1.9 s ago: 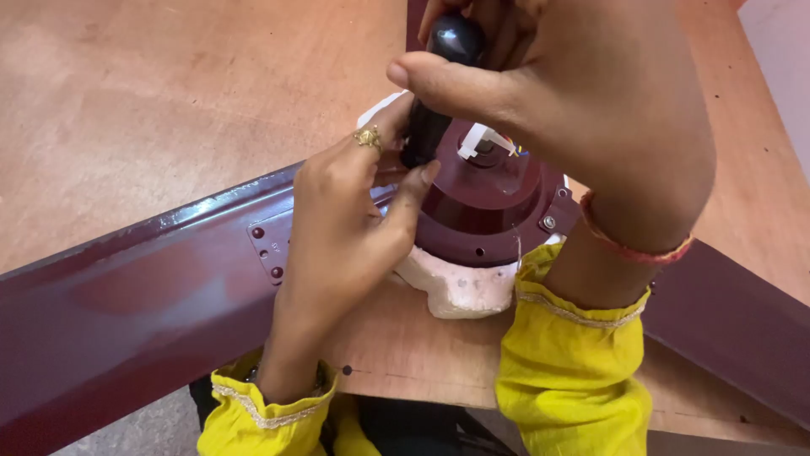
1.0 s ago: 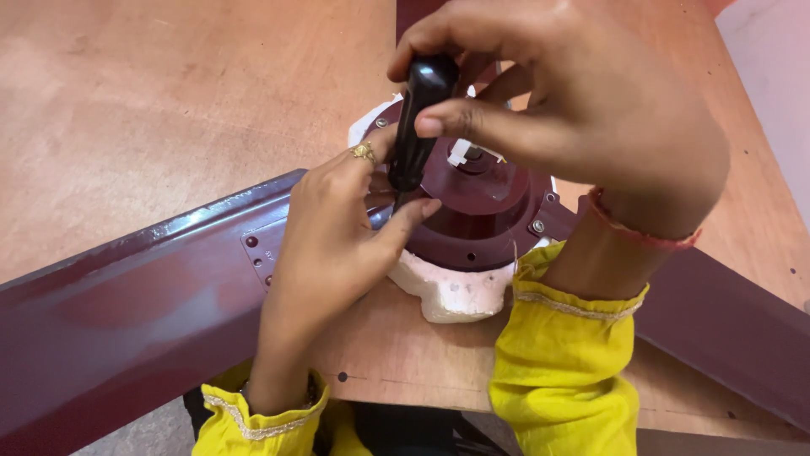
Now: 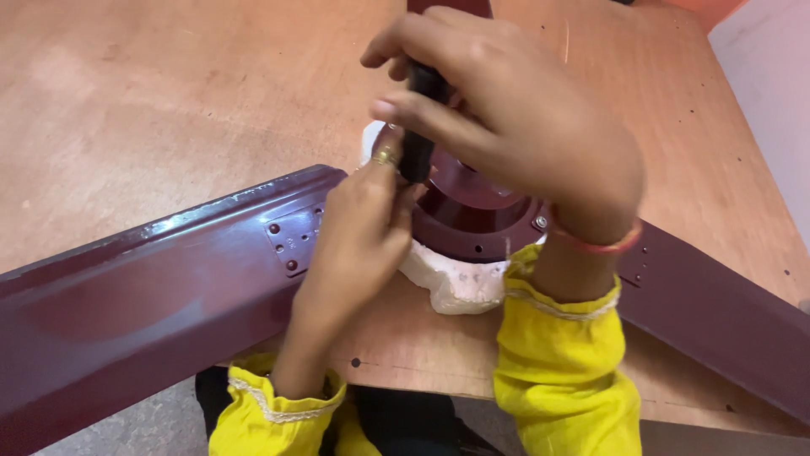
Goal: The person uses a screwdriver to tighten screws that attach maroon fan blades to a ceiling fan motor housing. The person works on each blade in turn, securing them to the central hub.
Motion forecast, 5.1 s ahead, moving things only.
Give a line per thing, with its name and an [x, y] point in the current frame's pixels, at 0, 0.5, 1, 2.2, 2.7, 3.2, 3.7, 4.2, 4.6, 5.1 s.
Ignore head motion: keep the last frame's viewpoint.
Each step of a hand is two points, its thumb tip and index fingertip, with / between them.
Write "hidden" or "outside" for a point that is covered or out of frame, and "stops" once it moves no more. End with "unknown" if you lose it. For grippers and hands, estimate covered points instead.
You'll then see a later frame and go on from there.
black-handled screwdriver: [419, 139] [403, 153] [392, 152] [382, 142] [381, 148] [372, 135] [363, 151] [392, 96] [365, 110] [344, 101]
left hand: [407, 192]/[394, 121] [212, 283]/[70, 255] [266, 306]/[239, 274] [305, 289]/[296, 273] [309, 286]/[304, 276] [312, 286]/[305, 275] [314, 290]/[311, 285] [308, 285]/[291, 267] [310, 285]/[304, 271] [309, 285]/[304, 273]
right hand: [373, 105]/[382, 53] [390, 154]/[396, 112] [382, 167]/[393, 119] [407, 137]/[373, 81] [399, 157]/[378, 108] [326, 95]/[361, 74] [310, 106]/[370, 93] [403, 42]/[404, 33] [372, 60]/[378, 50] [326, 57]/[337, 32]

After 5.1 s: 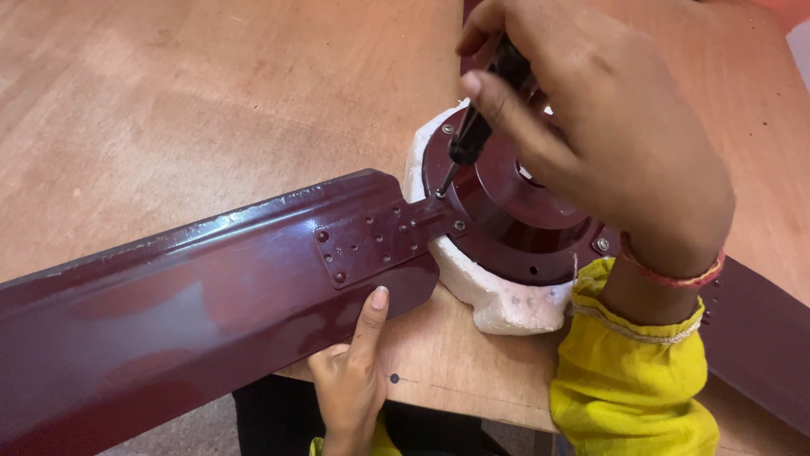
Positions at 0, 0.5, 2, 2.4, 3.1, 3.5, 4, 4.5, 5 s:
black-handled screwdriver: [477, 124] [475, 126] [509, 149] [514, 156] [521, 126] [525, 119] [504, 124] [470, 127] [481, 122]
left hand: [377, 302]/[369, 288] [374, 298]/[373, 289] [378, 284]/[380, 275] [416, 283]/[417, 266] [424, 283]/[417, 263] [427, 282]/[421, 269] [420, 281]/[420, 275] [422, 283]/[421, 270] [425, 282]/[412, 260]
right hand: [469, 76]/[480, 49] [479, 86]/[473, 41] [493, 93]/[479, 10] [519, 113]/[505, 60] [499, 107]/[522, 59] [499, 76]/[531, 30] [465, 98]/outside [467, 133]/[458, 58] [474, 126]/[488, 57]

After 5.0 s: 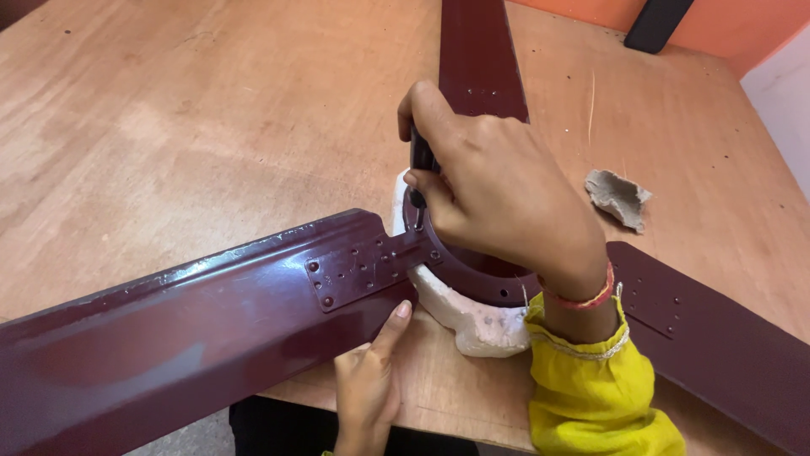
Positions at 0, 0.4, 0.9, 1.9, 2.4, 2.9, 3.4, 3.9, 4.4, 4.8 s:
black-handled screwdriver: [420, 171] [441, 159] [461, 130] outside [607, 308] [591, 311] stops
maroon ceiling fan on foam base: [487, 231] [487, 231] [487, 231] [487, 231] [487, 231] [496, 222] [477, 208] [460, 213] [455, 212] [456, 207]
left hand: [405, 311]/[393, 292] [405, 311]/[392, 292] [396, 311]/[396, 300] [375, 303]/[381, 283] [393, 308]/[388, 280] [407, 299]/[403, 274] [403, 327]/[393, 306] [381, 302]/[366, 283] [375, 305]/[358, 281] [359, 327]/[342, 298]
right hand: [418, 174]/[418, 122] [413, 142]/[461, 113] [428, 125]/[470, 95] [692, 145]/[745, 106] [554, 322]/[571, 258] [610, 316]/[594, 272] [602, 302]/[579, 270] [587, 287]/[565, 263] [573, 269]/[558, 254] [572, 263]/[558, 250]

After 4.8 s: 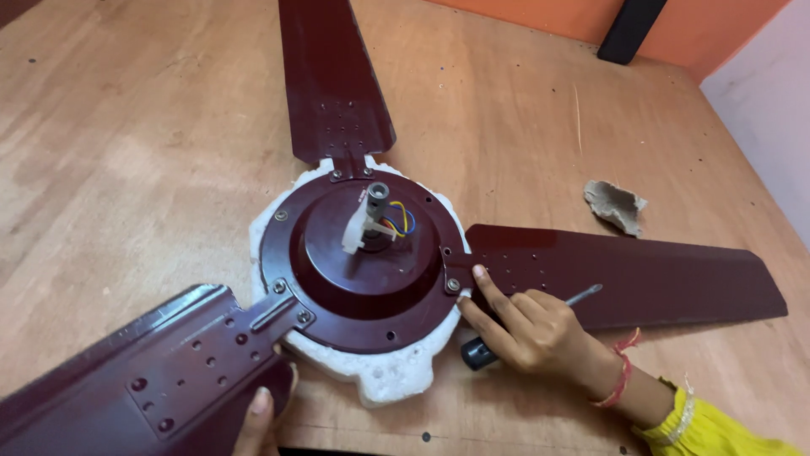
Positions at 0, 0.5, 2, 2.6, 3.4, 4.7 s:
black-handled screwdriver: [504, 339] [504, 339] [677, 199] [524, 240] [508, 248] [500, 249]
maroon ceiling fan on foam base: [362, 253] [389, 270] stops
left hand: [278, 379]/[261, 348] [294, 407]/[257, 376] [576, 317]/[582, 266] [583, 323]/[587, 303] [607, 326]/[617, 281] [601, 326]/[610, 286]
right hand: [488, 305]/[472, 292] [506, 332]/[482, 291] [647, 220]/[642, 199] [518, 259]/[534, 193] [511, 260]/[517, 201] [505, 239]/[524, 175]

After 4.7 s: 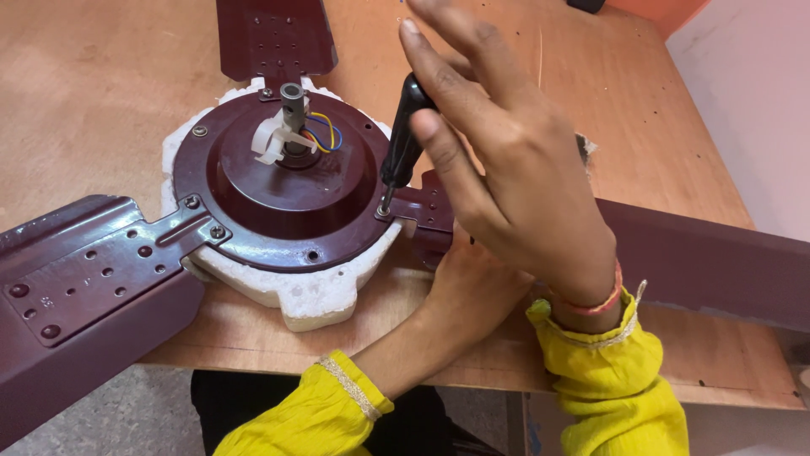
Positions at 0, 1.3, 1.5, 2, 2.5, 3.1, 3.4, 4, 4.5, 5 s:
black-handled screwdriver: [402, 146] [396, 142] [402, 144] [417, 140] [415, 134] [409, 136] [408, 129] [381, 118] [408, 124] [397, 141]
left hand: [534, 261]/[545, 219] [523, 263]/[530, 231] [511, 260]/[515, 234] [516, 266]/[513, 223] [505, 264]/[516, 221] [432, 144]/[380, 59] [407, 155]/[384, 66] [380, 160]/[342, 43] [416, 153]/[388, 30] [414, 183]/[358, 34]
right hand: [403, 127]/[420, 35] [382, 95]/[413, 43] [423, 88]/[413, 33] [377, 72]/[453, 65] [414, 96]/[399, 30] [404, 70]/[424, 80] [407, 91]/[399, 34] [426, 121]/[403, 30] [413, 98]/[433, 52] [418, 146]/[390, 74]

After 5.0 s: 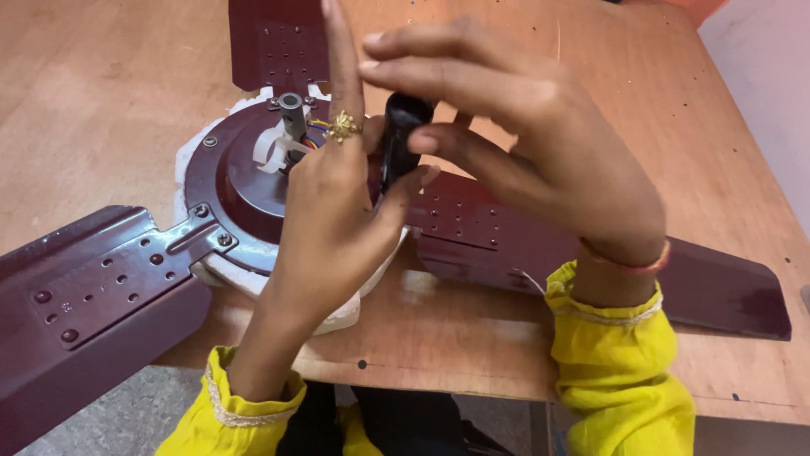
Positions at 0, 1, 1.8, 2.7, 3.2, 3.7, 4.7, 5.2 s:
black-handled screwdriver: [401, 146] [422, 148] [248, 99] [99, 103] [86, 110] [92, 110] [100, 121] [97, 119]
left hand: [421, 185]/[362, 43] [430, 182]/[387, 48] [260, 145]/[216, 27] [111, 148]/[10, 36] [113, 107]/[67, 126] [143, 141]/[77, 102] [178, 161]/[99, 104] [176, 145]/[102, 101]
right hand: [420, 151]/[391, 83] [396, 147]/[455, 96] [294, 124]/[259, 42] [83, 90]/[16, 12] [51, 83]/outside [81, 83]/outside [12, 80]/outside [21, 85]/outside

